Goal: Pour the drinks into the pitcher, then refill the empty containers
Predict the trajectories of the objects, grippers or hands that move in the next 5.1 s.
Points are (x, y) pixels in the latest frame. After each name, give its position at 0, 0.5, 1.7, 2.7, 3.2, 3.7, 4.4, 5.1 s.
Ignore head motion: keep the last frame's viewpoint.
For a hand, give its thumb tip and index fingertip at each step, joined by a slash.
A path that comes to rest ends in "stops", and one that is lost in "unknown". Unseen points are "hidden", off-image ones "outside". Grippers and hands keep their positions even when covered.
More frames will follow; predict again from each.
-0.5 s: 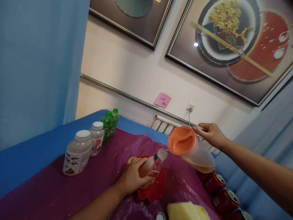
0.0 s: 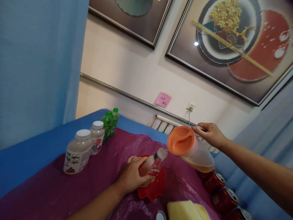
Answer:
clear pitcher with orange lid: (191, 150) (191, 149) (191, 150) (189, 154) (187, 161) (193, 162) stops
small clear bottle with red label: (152, 167) (152, 167) (152, 167) (151, 167) (150, 164) (150, 162) (149, 160) (152, 164)
white bottle cap: (161, 216) (161, 216) (161, 216) (161, 216) (161, 216) (161, 216) (160, 219) (170, 150)
left hand: (153, 178)/(150, 161) (153, 179)/(151, 161) (153, 179)/(151, 161) (152, 176)/(149, 158) (150, 172)/(147, 155) unknown
right hand: (191, 128)/(205, 134) (191, 127)/(204, 134) (191, 128)/(204, 135) (199, 132)/(206, 144) (203, 153)/(203, 161) (201, 179)/(200, 174) outside/(155, 213) (172, 153)/(172, 150)

